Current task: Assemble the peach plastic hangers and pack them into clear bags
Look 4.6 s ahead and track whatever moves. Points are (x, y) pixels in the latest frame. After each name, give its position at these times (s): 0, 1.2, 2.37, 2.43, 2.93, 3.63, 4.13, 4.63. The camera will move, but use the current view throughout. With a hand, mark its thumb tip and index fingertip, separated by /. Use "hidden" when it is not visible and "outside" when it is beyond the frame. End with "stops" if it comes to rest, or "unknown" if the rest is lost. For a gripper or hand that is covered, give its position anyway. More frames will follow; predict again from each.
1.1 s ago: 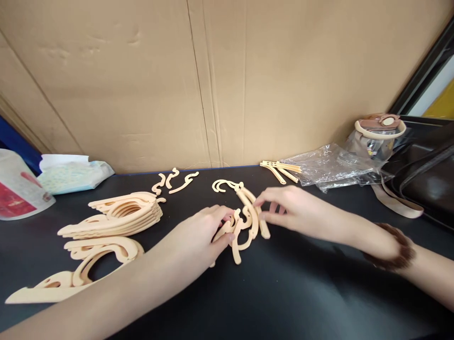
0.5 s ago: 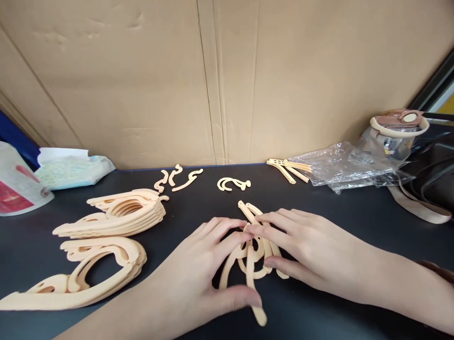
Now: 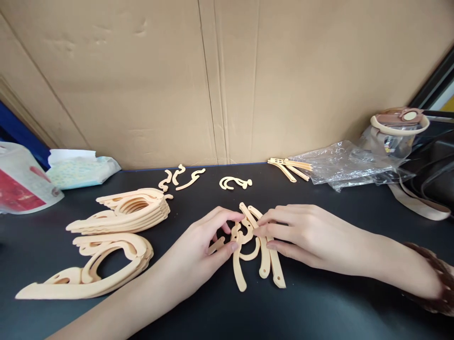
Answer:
peach plastic hanger hook: (248, 249) (248, 249) (285, 206) (286, 207) (279, 185) (288, 185) (275, 205) (268, 218)
peach grooved inner hanger arm: (261, 242) (261, 242) (263, 240) (259, 240) (240, 237) (254, 244) (243, 251) (255, 268)
peach notched hanger arm extension: (219, 244) (221, 211) (218, 237) stops
peach notched hanger arm extension: (236, 257) (194, 292) stops
left hand: (237, 240)/(249, 224) (224, 222)/(225, 204) (249, 267)/(270, 271) (242, 259)/(263, 275) (265, 281)/(271, 277) (220, 246)/(261, 227) (249, 256)/(239, 273) (256, 274)/(240, 287)
right hand: (268, 245)/(256, 241) (256, 256)/(250, 251) (285, 173)/(283, 200) (283, 174)/(282, 200) (279, 189)/(273, 193) (272, 208)/(268, 201) (267, 228)/(271, 220) (262, 244)/(270, 238)

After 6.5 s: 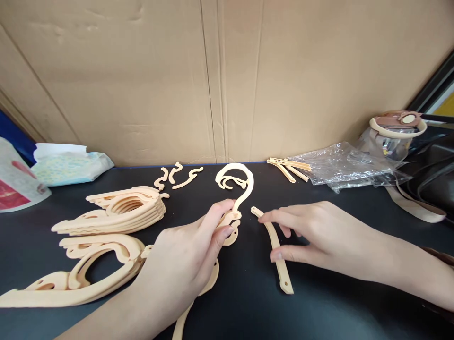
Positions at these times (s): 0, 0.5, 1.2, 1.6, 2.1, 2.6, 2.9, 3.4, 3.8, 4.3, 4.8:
peach plastic hanger hook: (246, 179) (247, 180) (236, 176) (242, 182) (259, 200) (266, 208) (271, 209) (257, 200) (239, 175) (258, 150) (319, 167)
peach grooved inner hanger arm: (224, 222) (226, 224) (221, 221) (228, 225) (214, 248) (214, 254) (216, 256) (210, 248) (230, 226) (235, 201) (249, 229)
peach grooved inner hanger arm: (276, 246) (273, 218) (267, 219) (268, 218) (271, 227) (270, 236) (271, 241) (268, 237) (265, 217) (281, 189) (352, 239)
left hand: (226, 226)/(235, 211) (227, 226)/(236, 212) (228, 222)/(232, 216) (236, 219)/(240, 235) (248, 236)/(255, 250) (249, 244)/(256, 263) (254, 249)/(266, 260) (245, 238)/(251, 252) (240, 232)/(249, 204) (221, 212)/(229, 212) (236, 237)/(250, 228)
right hand: (270, 251)/(261, 223) (286, 223)/(298, 232) (280, 217)/(281, 229) (273, 219)/(278, 224) (276, 226)/(278, 228) (278, 233)/(281, 238) (279, 237)/(280, 238) (273, 233)/(278, 237) (264, 215)/(272, 228) (282, 188)/(285, 187) (270, 226)/(253, 218)

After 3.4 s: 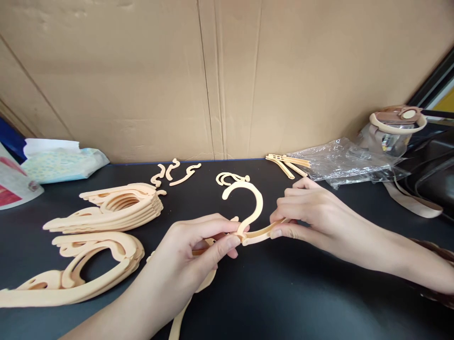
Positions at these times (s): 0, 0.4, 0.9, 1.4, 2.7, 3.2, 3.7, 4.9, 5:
peach plastic hanger hook: (255, 196) (236, 171) (256, 145) (319, 162) (286, 181) (284, 180) (276, 190) (310, 144) (303, 150)
peach grooved inner hanger arm: (207, 246) (228, 223) (233, 198) (247, 226) (252, 221) (251, 222) (251, 234) (253, 206) (254, 212)
peach grooved inner hanger arm: (266, 233) (263, 214) (279, 185) (352, 236) hidden hidden hidden (296, 179) (296, 182)
peach notched hanger arm extension: (227, 235) (227, 235) (227, 235) (226, 235) (211, 225) (212, 227) (217, 247) (203, 172) (242, 192)
left hand: (243, 235)/(249, 249) (237, 229)/(247, 201) (218, 209)/(227, 208) (234, 234)/(248, 225) (238, 224)/(208, 241) (240, 227)/(207, 248) (239, 245)/(209, 261) (189, 203)/(212, 204) (199, 210)/(218, 209)
right hand: (271, 230)/(276, 234) (262, 211)/(270, 224) (281, 184)/(283, 183) (268, 223)/(251, 215) (263, 226)/(265, 234) (263, 226)/(268, 235) (266, 238)/(263, 245) (288, 187)/(276, 186) (284, 193)/(271, 191)

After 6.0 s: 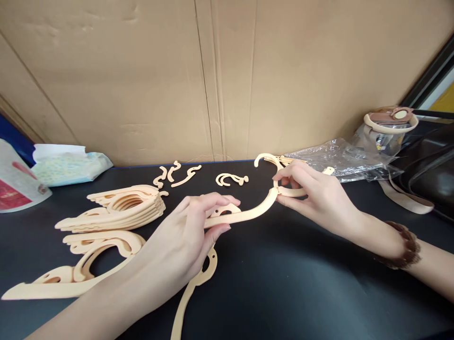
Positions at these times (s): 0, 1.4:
peach plastic hanger hook: (271, 160) (269, 191)
peach grooved inner hanger arm: (245, 215) (212, 228)
peach grooved inner hanger arm: (297, 192) (259, 230)
peach notched hanger arm extension: (223, 210) (160, 200)
left hand: (220, 220)/(229, 203) (239, 230)/(253, 207)
right hand: (278, 190)/(278, 185) (265, 238)/(266, 247)

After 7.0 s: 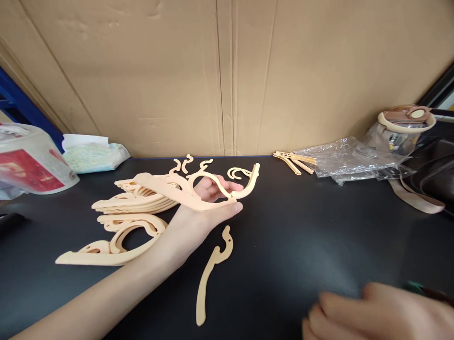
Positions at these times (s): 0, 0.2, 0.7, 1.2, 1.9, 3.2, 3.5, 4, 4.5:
peach plastic hanger hook: (208, 177) (206, 172) (198, 174) (205, 173) (242, 209) (230, 208) (230, 208) (235, 213) (240, 216)
peach grooved inner hanger arm: (202, 205) (193, 200) (183, 197) (188, 199) (218, 201) (215, 202) (215, 201) (222, 207) (227, 208)
peach grooved inner hanger arm: (248, 187) (249, 183) (243, 183) (252, 186) (246, 222) (241, 217) (240, 217) (249, 219) (252, 222)
peach notched hanger arm extension: (163, 184) (157, 181) (147, 178) (153, 177) (247, 181) (232, 187) (232, 187) (244, 197) (249, 198)
peach notched hanger arm extension: (211, 266) (212, 264) (281, 217) (288, 175) (291, 205) (283, 187) (279, 192) (279, 200) (275, 204)
left hand: (244, 202)/(229, 194) (238, 194)/(226, 188) (230, 188)/(216, 189) (237, 189)/(221, 191) (247, 196)/(242, 200) (252, 217)/(239, 213) (250, 218)/(237, 214) (253, 222)/(242, 221) (258, 223)/(243, 223)
right hand: (280, 326)/(266, 306) (241, 274)/(226, 251) (263, 239)/(274, 224) (287, 172)/(280, 180) (266, 214)/(280, 219) (275, 193)/(272, 189) (275, 197)/(267, 197) (273, 204)/(268, 208) (268, 211)/(285, 212)

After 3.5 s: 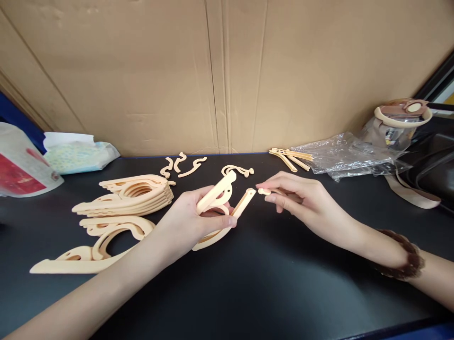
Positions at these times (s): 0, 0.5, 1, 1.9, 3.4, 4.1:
peach plastic hanger hook: (221, 210) (226, 215) (232, 218) hidden (230, 197) (252, 215)
peach grooved inner hanger arm: (205, 203) (213, 209) (218, 210) (228, 228) (200, 199) (223, 225)
peach grooved inner hanger arm: (231, 219) (241, 220) (244, 224) (248, 235) (246, 222) (260, 236)
peach notched hanger arm extension: (223, 187) (236, 197) (241, 199) (258, 222) (208, 167) (235, 183)
peach notched hanger arm extension: (271, 192) (271, 201) (267, 204) (265, 229) (245, 181) (261, 199)
left hand: (241, 220)/(228, 215) (245, 224)/(233, 223) (250, 225)/(234, 225) (244, 235)/(239, 239) (228, 185)/(231, 189) (240, 198)/(248, 207)
right hand: (268, 197)/(260, 198) (266, 205)/(261, 208) (260, 212)/(279, 213) (262, 231)/(278, 229) (265, 194)/(264, 185) (268, 198)/(260, 181)

